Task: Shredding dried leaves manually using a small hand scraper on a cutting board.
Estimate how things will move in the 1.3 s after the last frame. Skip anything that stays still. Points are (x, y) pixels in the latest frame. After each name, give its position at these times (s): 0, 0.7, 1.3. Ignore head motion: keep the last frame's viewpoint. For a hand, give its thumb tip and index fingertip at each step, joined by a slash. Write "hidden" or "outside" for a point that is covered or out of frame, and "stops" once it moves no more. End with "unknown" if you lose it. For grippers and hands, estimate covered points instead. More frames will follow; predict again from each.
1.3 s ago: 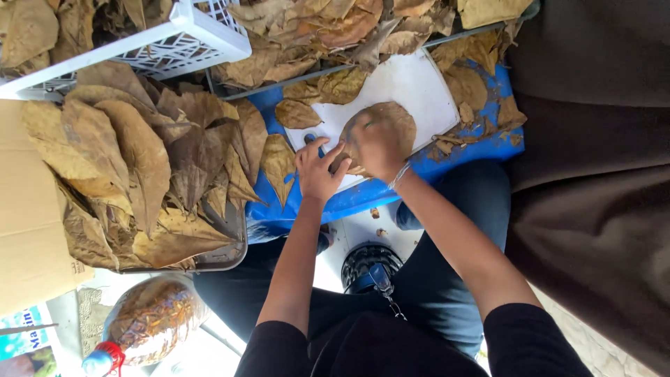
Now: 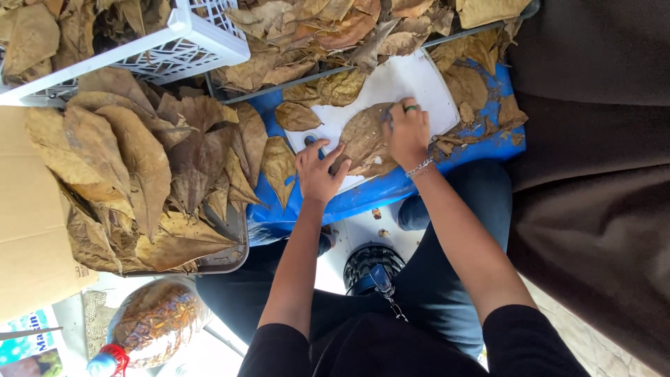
small dark hand scraper: (387, 118) (354, 161) (369, 144)
right hand: (385, 121)/(391, 114) (359, 161)/(364, 150) (378, 142)/(388, 128)

